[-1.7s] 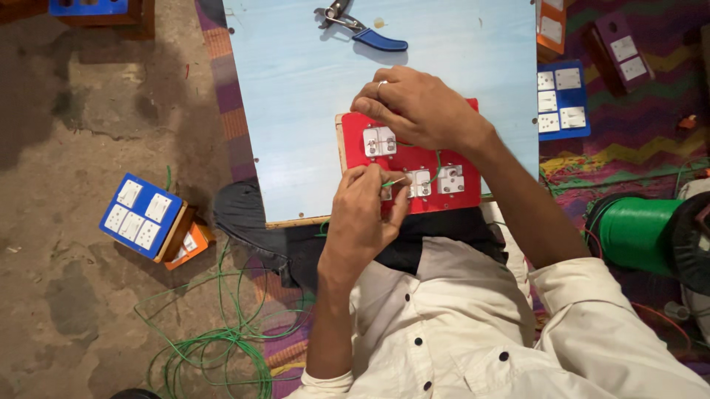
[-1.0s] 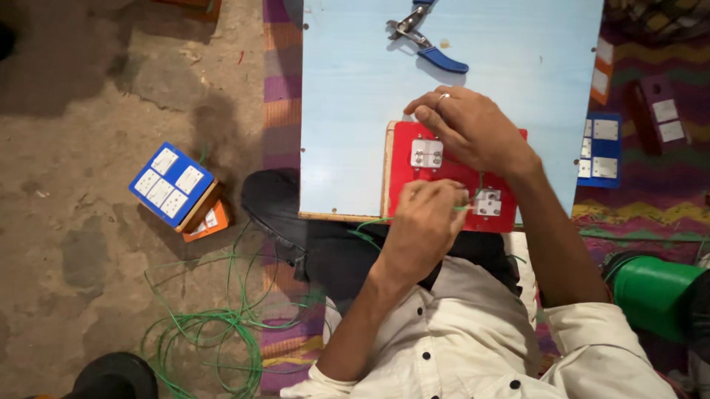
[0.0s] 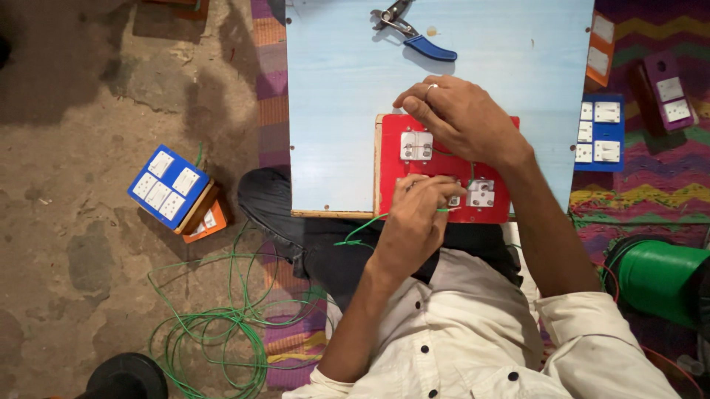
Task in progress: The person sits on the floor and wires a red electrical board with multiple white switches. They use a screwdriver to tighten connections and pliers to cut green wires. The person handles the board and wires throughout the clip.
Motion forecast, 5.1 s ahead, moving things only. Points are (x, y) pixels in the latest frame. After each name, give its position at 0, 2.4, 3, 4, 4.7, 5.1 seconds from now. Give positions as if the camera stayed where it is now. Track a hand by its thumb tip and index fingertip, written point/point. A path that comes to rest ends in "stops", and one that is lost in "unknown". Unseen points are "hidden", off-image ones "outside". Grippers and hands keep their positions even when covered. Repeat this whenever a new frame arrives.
amber-handled screwdriver: hidden hidden (500, 189) (498, 207) (530, 216) (521, 215)
short length of green wire: (366, 226) (371, 232) (378, 232) (376, 232) (388, 231) (387, 233)
left hand: (450, 202)/(451, 196) (476, 202)/(439, 197) (469, 199)/(447, 191) (477, 217)/(455, 190) (489, 214)/(478, 199) (490, 215)/(474, 207)

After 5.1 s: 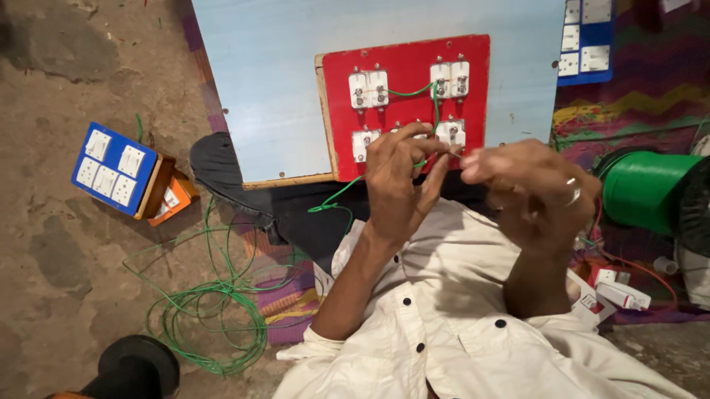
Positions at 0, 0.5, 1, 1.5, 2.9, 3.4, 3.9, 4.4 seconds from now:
amber-handled screwdriver: (475, 163) (478, 163) (472, 158) (475, 161) (481, 155) (511, 77) (331, 51) (331, 51)
short length of green wire: (339, 193) (338, 196) (344, 202) (347, 199) (331, 196) (329, 199) stops
left hand: (452, 155)/(432, 150) (423, 177)/(425, 156) (430, 168)/(434, 150) (432, 161)/(437, 147) (431, 167)/(452, 136) (441, 167)/(451, 150) (446, 160)/(443, 157) (432, 166)/(434, 145)
right hand: (477, 189)/(480, 174) (480, 206)/(487, 191) (490, 202)/(488, 183) (495, 201)/(492, 185) (495, 157)/(497, 156) (638, 90)/(603, 56) unknown

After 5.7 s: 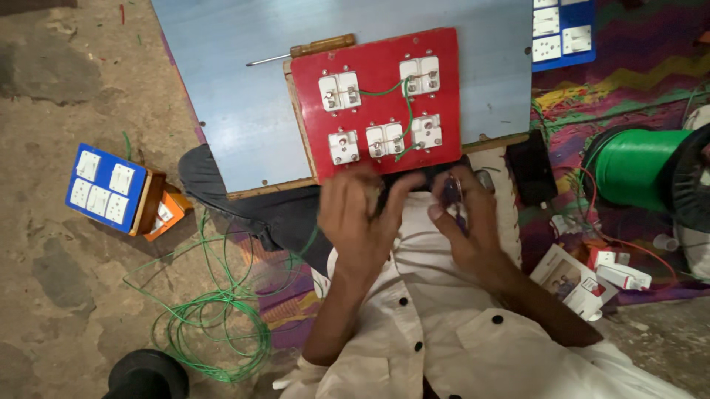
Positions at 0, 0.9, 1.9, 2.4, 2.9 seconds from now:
amber-handled screwdriver: (305, 50) (305, 50) (305, 50) (370, 113) (434, 175)
blue-handled pliers: (453, 197) (463, 155) hidden hidden hidden
short length of green wire: (312, 237) (332, 233) (322, 231) (325, 235) (328, 239)
left hand: (403, 181)/(375, 208) (436, 145)/(408, 153) (394, 152)/(369, 159) (397, 164)/(379, 157) (384, 151)/(369, 160)
right hand: (432, 205)/(439, 190) (460, 166)/(463, 112) (327, 33)/(335, 12) (538, 48)/(524, 26) (405, 168)/(412, 156)

